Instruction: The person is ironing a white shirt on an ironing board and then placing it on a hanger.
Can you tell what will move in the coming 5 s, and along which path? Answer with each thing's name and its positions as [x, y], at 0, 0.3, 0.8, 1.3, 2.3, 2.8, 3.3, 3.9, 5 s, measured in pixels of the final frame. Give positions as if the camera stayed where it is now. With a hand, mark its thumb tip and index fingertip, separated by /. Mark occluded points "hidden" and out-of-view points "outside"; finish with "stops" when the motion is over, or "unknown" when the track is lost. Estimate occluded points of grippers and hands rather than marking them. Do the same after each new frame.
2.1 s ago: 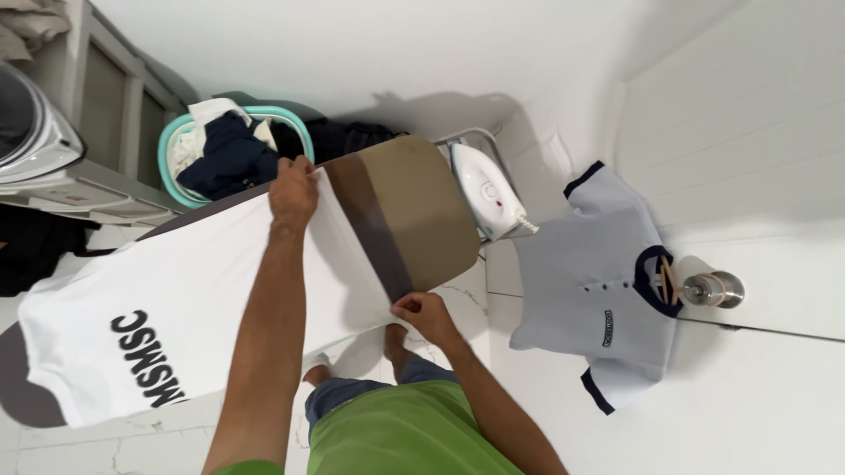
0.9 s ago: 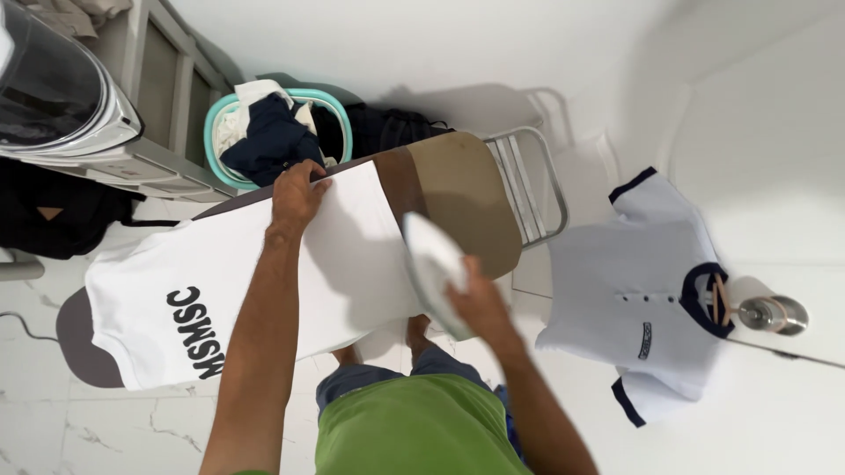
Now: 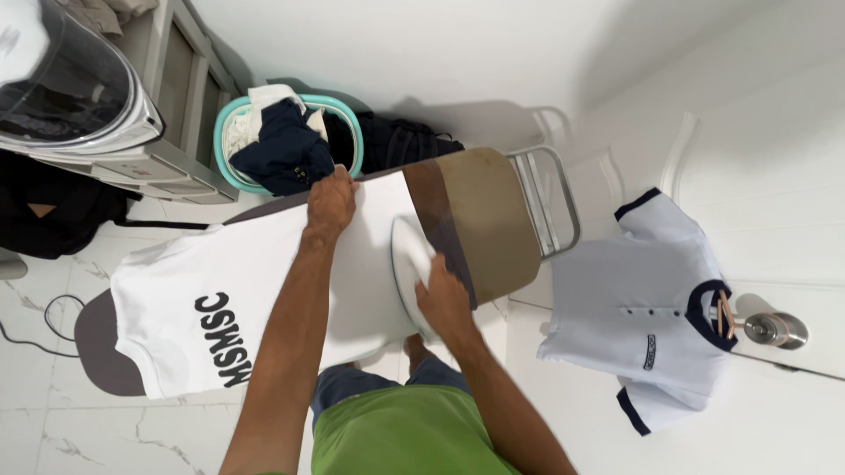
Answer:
white T-shirt with black lettering: [264, 284] [265, 291] [272, 285] [283, 286] [282, 289] [283, 293] [286, 294] [301, 289] [284, 296]
white clothes iron: [416, 270] [411, 204] [393, 278] [386, 266] [393, 215] [360, 288] [351, 268] [349, 248] [479, 294]
left hand: [357, 183]/[347, 185] [350, 186]/[340, 187] [298, 206]/[288, 206] [298, 203]/[287, 205] [296, 203]/[285, 207] [259, 228]/[246, 225] [255, 225]/[243, 226] [249, 238]/[237, 233] [299, 249]/[289, 229]
right hand: [420, 283]/[433, 266] [413, 203]/[430, 186] [399, 291]/[408, 270] [393, 279]/[406, 249] [394, 218]/[414, 201] [368, 298]/[380, 274] [356, 278]/[371, 249] [354, 255]/[364, 228] [485, 306]/[489, 290]

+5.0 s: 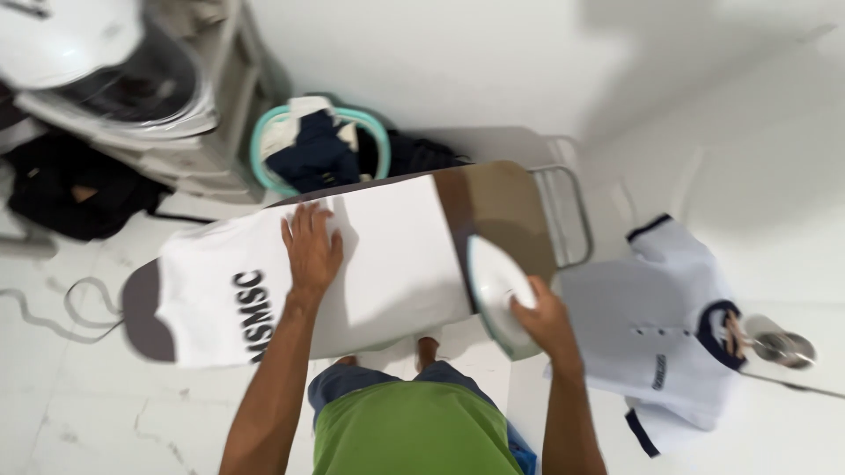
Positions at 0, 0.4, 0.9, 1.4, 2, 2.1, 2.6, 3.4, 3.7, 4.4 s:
white T-shirt with black lettering: [314, 280] [314, 280] [314, 280] [319, 290] [328, 297] [326, 299] [318, 303] [325, 315] [337, 304] [344, 296]
white clothes iron: [502, 290] [587, 249] [553, 218] [567, 222] stops
left hand: [335, 236]/[329, 216] [446, 276]/[442, 258] [372, 317]/[360, 306] [195, 355]/[152, 361] [196, 370]/[200, 377] [198, 373]/[202, 377] [196, 381]/[197, 384] [205, 371]/[204, 376] [217, 321]/[184, 311] [155, 253]/[164, 223]
right hand: [507, 301]/[511, 288] [590, 250]/[600, 237] [554, 215]/[563, 198] [528, 219]/[531, 216] [466, 286]/[472, 288] [461, 291]/[468, 288] [453, 276]/[459, 279] [460, 277]/[461, 268] [455, 260]/[462, 249] [495, 281]/[494, 256]

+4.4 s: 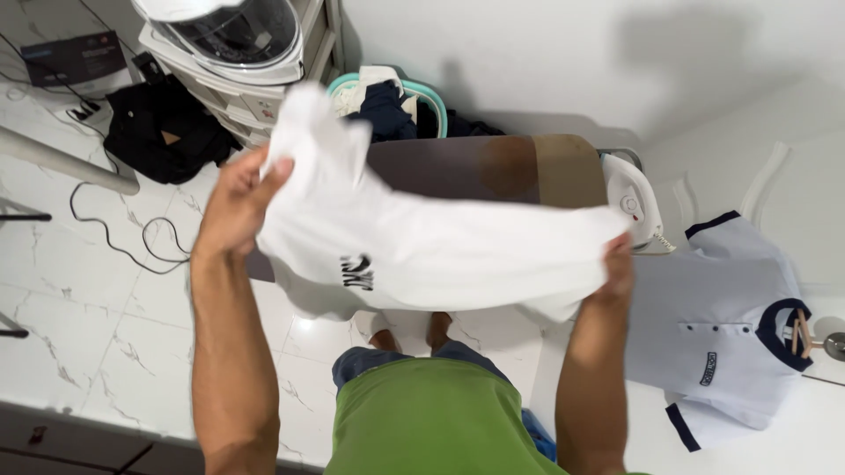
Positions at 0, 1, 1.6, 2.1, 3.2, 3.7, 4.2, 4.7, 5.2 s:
white T-shirt with black lettering: [422, 244] [422, 214] [479, 166] [456, 184] [412, 88] [407, 202] [415, 107] [410, 203] [405, 205]
left hand: [291, 163]/[297, 140] [446, 276]/[433, 291] [358, 224]/[354, 213] [356, 197]/[325, 199] [257, 168]/[248, 136] [291, 239]/[280, 239] [249, 120]/[229, 89] [311, 248]/[299, 245] [466, 270]/[454, 245]
right hand: [562, 254]/[563, 230] [467, 104]/[453, 96] [666, 42]/[646, 41] [573, 191]/[558, 193] [596, 160]/[597, 137] [516, 246]/[518, 220] [571, 159]/[584, 117] [523, 263]/[515, 249] [511, 269]/[507, 258]

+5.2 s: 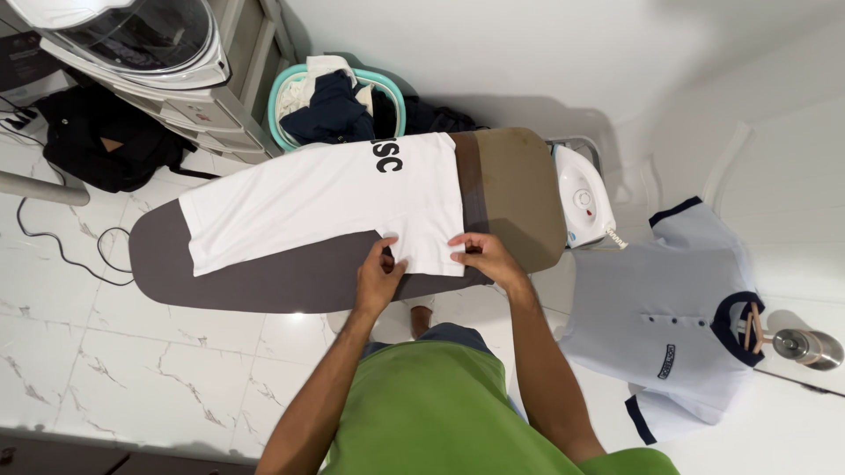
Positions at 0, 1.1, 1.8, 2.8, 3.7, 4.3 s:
white T-shirt with black lettering: [337, 198] [337, 184] [338, 190] [353, 204] [336, 194] [337, 186]
left hand: [405, 262]/[393, 237] [212, 175]/[175, 164] [222, 220]/[187, 206] [200, 211]/[176, 200] [202, 241]/[182, 234] [267, 215]/[264, 193]
right hand: [452, 258]/[449, 246] [393, 267]/[394, 252] [407, 272]/[404, 264] [466, 140]/[473, 145] [456, 229]/[465, 216] [363, 223]/[356, 207]

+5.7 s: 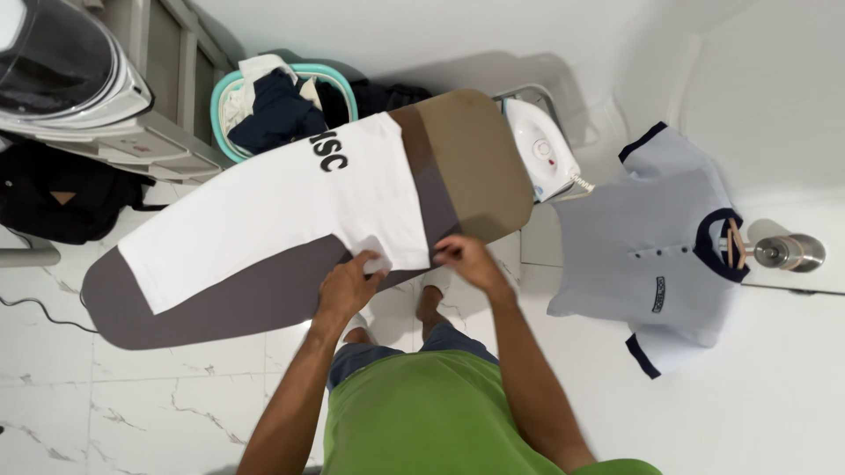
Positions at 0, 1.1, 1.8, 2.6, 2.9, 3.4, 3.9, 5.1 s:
white T-shirt with black lettering: [284, 211] [267, 208] [268, 209] [263, 218] [267, 213] [267, 211] [282, 194] [264, 199]
white clothes iron: [540, 150] [556, 179] [418, 205] [418, 209] [414, 187] [432, 273] [453, 253] [417, 226]
left hand: [384, 268]/[378, 251] [378, 137]/[385, 117] [402, 131]/[397, 129] [405, 134]/[393, 126] [406, 129]/[393, 126] [404, 133]/[396, 128] [397, 265]/[394, 243] [352, 254]/[326, 230]
right hand: [437, 259]/[436, 249] [562, 184]/[576, 177] [411, 217]/[430, 205] [413, 221]/[432, 206] [414, 196]/[430, 184] [436, 285]/[449, 272] [454, 259]/[466, 241] [416, 224]/[434, 209]

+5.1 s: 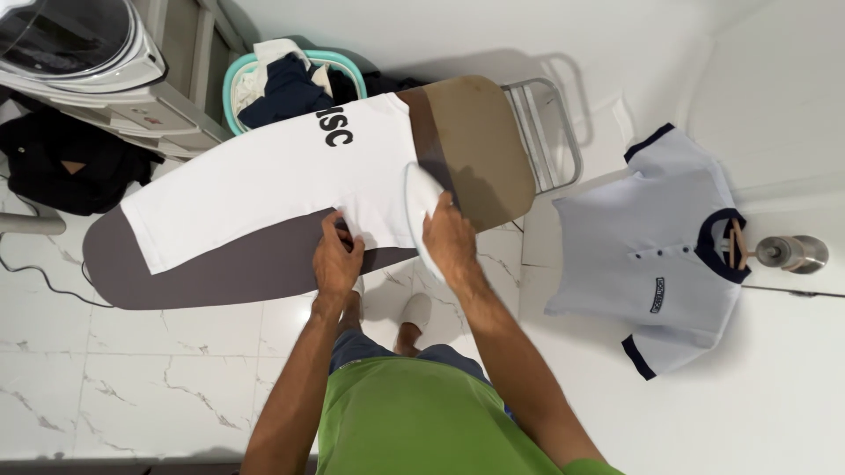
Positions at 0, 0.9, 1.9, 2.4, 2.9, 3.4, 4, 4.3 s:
white T-shirt with black lettering: [277, 178] [272, 185] [288, 191] [290, 192] [278, 199] [246, 233] [246, 235] [260, 228]
white clothes iron: [426, 216] [425, 185] [456, 259] [472, 248] [428, 236] [399, 272] [430, 271] [442, 241]
left hand: [360, 241]/[336, 215] [359, 249]/[345, 236] [368, 253]/[353, 251] [358, 225]/[343, 230] [347, 241]/[335, 240] [318, 271]/[300, 270] [313, 266]/[299, 274] [329, 269]/[318, 274]
right hand: [426, 215]/[444, 202] [427, 183]/[446, 174] [467, 260]/[470, 240] [487, 250]/[481, 230] [446, 238]/[437, 216] [419, 275]/[401, 255] [441, 267]/[428, 251] [456, 240]/[444, 220]

